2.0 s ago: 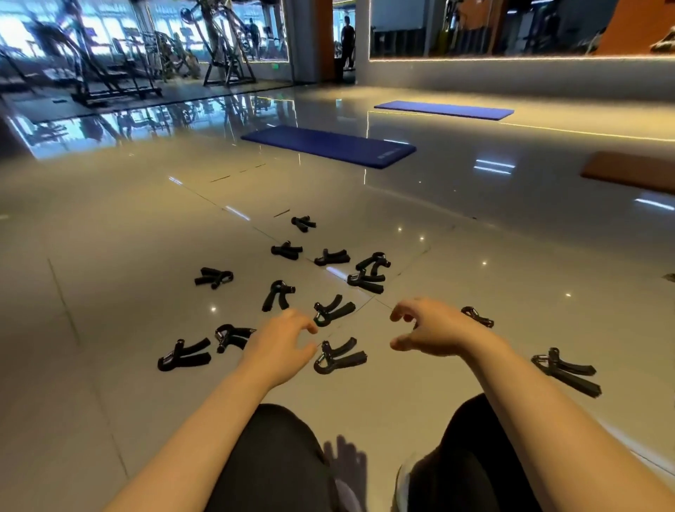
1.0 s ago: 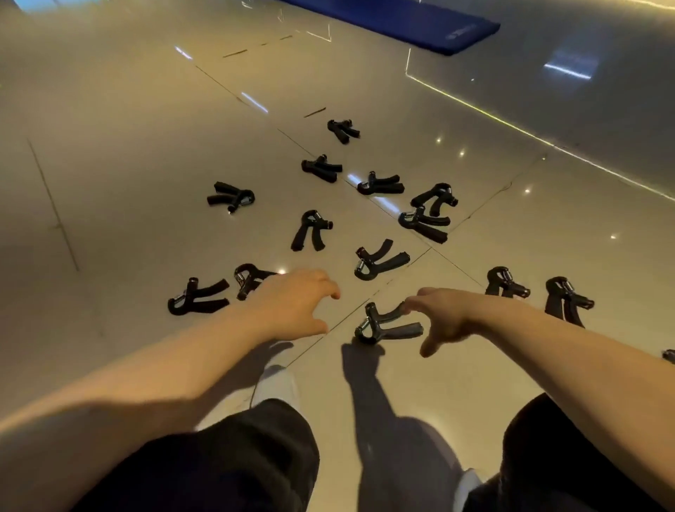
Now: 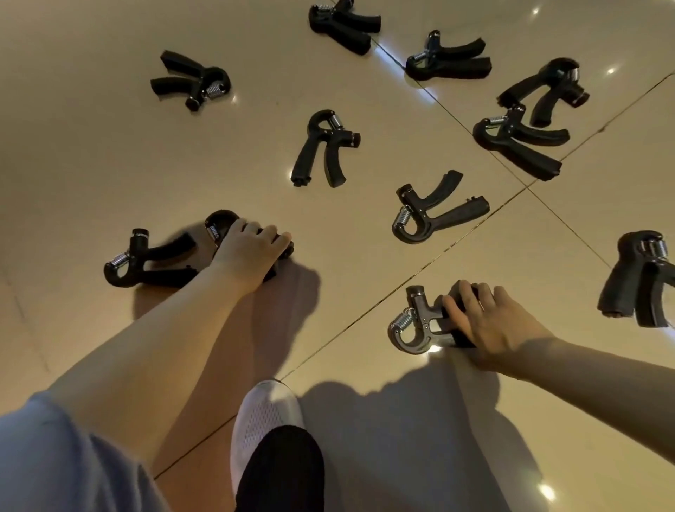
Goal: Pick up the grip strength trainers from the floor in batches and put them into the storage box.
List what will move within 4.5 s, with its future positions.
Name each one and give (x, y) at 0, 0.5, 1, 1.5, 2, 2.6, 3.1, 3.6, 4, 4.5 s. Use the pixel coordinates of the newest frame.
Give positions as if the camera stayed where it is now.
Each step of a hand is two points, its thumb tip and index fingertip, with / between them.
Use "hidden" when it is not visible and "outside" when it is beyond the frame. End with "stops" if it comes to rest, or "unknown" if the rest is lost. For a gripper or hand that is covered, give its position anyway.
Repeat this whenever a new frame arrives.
black grip strength trainer: (243, 239) (286, 278) (436, 383) hidden hidden hidden hidden hidden hidden hidden
black grip strength trainer: (433, 322) (453, 347) outside hidden hidden hidden hidden hidden hidden hidden
left hand: (267, 260)/(289, 228) (288, 333)/(308, 299) (484, 449)/(485, 345) unknown
right hand: (457, 340)/(442, 286) (489, 386)/(473, 333) outside/(583, 444) unknown

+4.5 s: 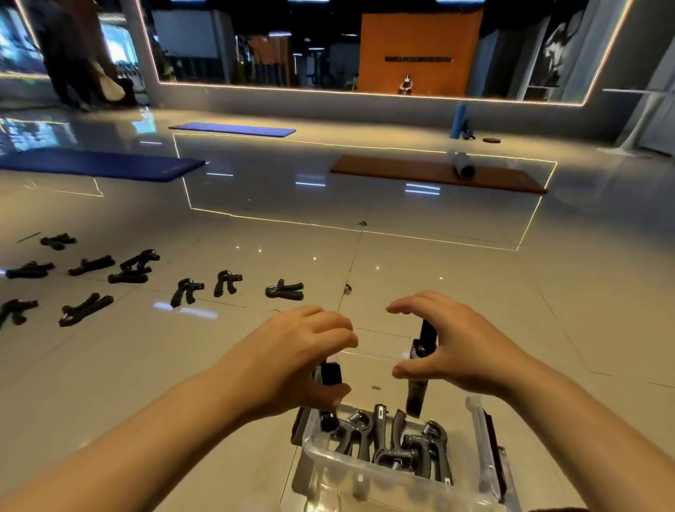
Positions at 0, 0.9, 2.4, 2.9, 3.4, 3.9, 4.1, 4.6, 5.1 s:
black grip strength trainer: (329, 389) (350, 406) (349, 417) (347, 418) (348, 418) (349, 415) (365, 409) (387, 408) (387, 431)
black grip strength trainer: (422, 364) (414, 401) (427, 429) (426, 438) (427, 439) (423, 435) (424, 444) stops
left hand: (348, 392)/(356, 350) (364, 404)/(361, 385) (358, 417)/(355, 396) (358, 416)/(355, 396) (359, 416)/(356, 396) (360, 415)/(355, 394) (373, 407)/(362, 380) (382, 415)/(372, 383) (359, 422)/(353, 396)
right hand: (386, 366)/(376, 298) (410, 411)/(400, 375) (450, 454)/(424, 449) (423, 469)/(400, 462) (416, 469)/(410, 474) (413, 451)/(399, 439) (400, 410)/(398, 391) stops

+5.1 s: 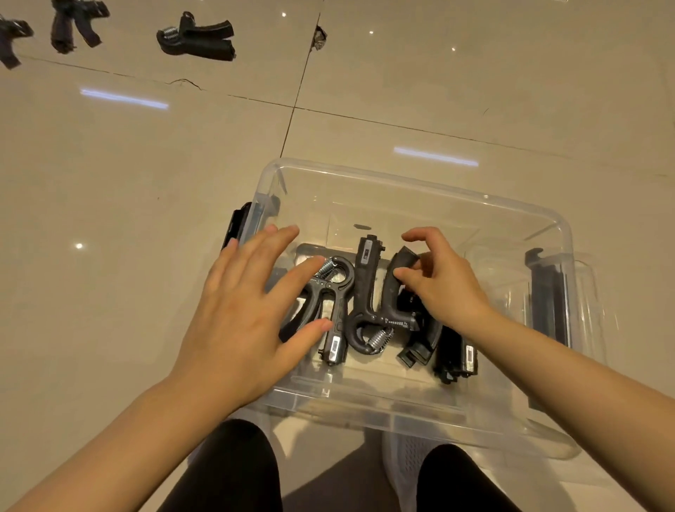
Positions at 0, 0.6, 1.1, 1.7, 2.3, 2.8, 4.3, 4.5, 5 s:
left hand: (328, 318)/(318, 260) (324, 316)/(315, 266) (316, 327)/(309, 275) (321, 321)/(303, 263) (327, 327)/(318, 248) unknown
right hand: (399, 269)/(400, 238) (415, 341)/(394, 298) (420, 345)/(393, 297) (400, 338)/(389, 279) (453, 378)/(454, 292) unknown

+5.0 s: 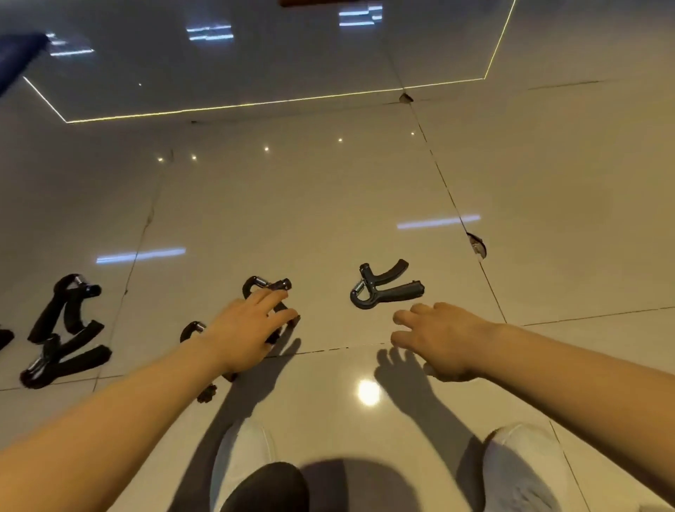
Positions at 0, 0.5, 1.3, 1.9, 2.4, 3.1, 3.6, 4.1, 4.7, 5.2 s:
black grip strength trainer: (269, 303) (269, 305) (281, 293) (305, 298) (322, 314) hidden hidden hidden hidden hidden
black grip strength trainer: (384, 286) (379, 284) (383, 290) (378, 280) (421, 284) hidden hidden hidden hidden hidden
left hand: (273, 339)/(296, 306) (254, 363)/(280, 313) (304, 332)/(318, 299) (323, 314)/(317, 287) (368, 326)/(331, 259) unknown
right hand: (421, 358)/(390, 333) (406, 299)/(382, 282) (417, 300)/(392, 271) (378, 294)/(369, 257) (407, 313)/(395, 230) unknown

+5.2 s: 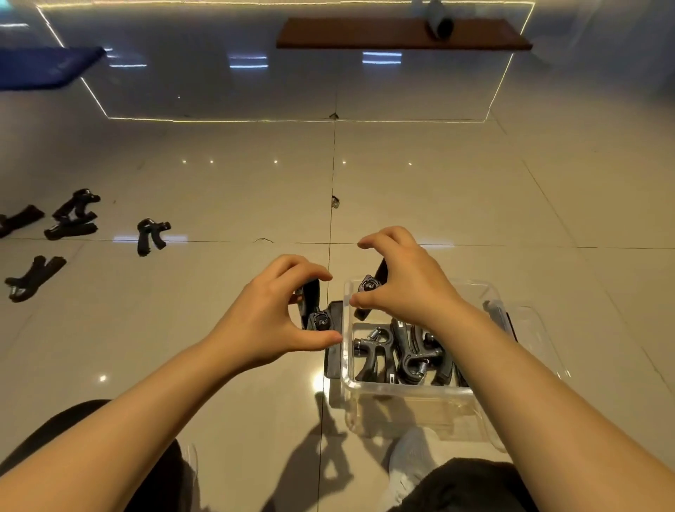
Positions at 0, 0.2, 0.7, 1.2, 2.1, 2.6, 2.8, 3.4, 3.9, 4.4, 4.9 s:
black grip strength trainer: (314, 308) (301, 325) (314, 424) (324, 469) (320, 329) (320, 350) (317, 346) (314, 346) (299, 320) (409, 322) (456, 333)
black grip strength trainer: (370, 288) (362, 297) (385, 331) (440, 333) (397, 322) (376, 346) (373, 342) (375, 352) stops
left hand: (344, 338)/(337, 277) (329, 358)/(323, 287) (364, 450)/(322, 371) (373, 452)/(307, 373) (344, 337)/(317, 310) (344, 361)/(321, 336) (342, 360)/(319, 334) (337, 360)/(318, 337) (328, 344)/(307, 336) (419, 363)/(420, 352) (393, 364)/(381, 338)
right hand: (346, 296)/(356, 238) (342, 315)/(341, 252) (372, 352)/(339, 283) (440, 361)/(402, 282) (420, 356)/(382, 329) (401, 355)/(371, 356) (387, 368)/(357, 368) (401, 382)/(360, 374) (352, 330)/(339, 303) (400, 319)/(399, 282) (441, 325)/(442, 292)

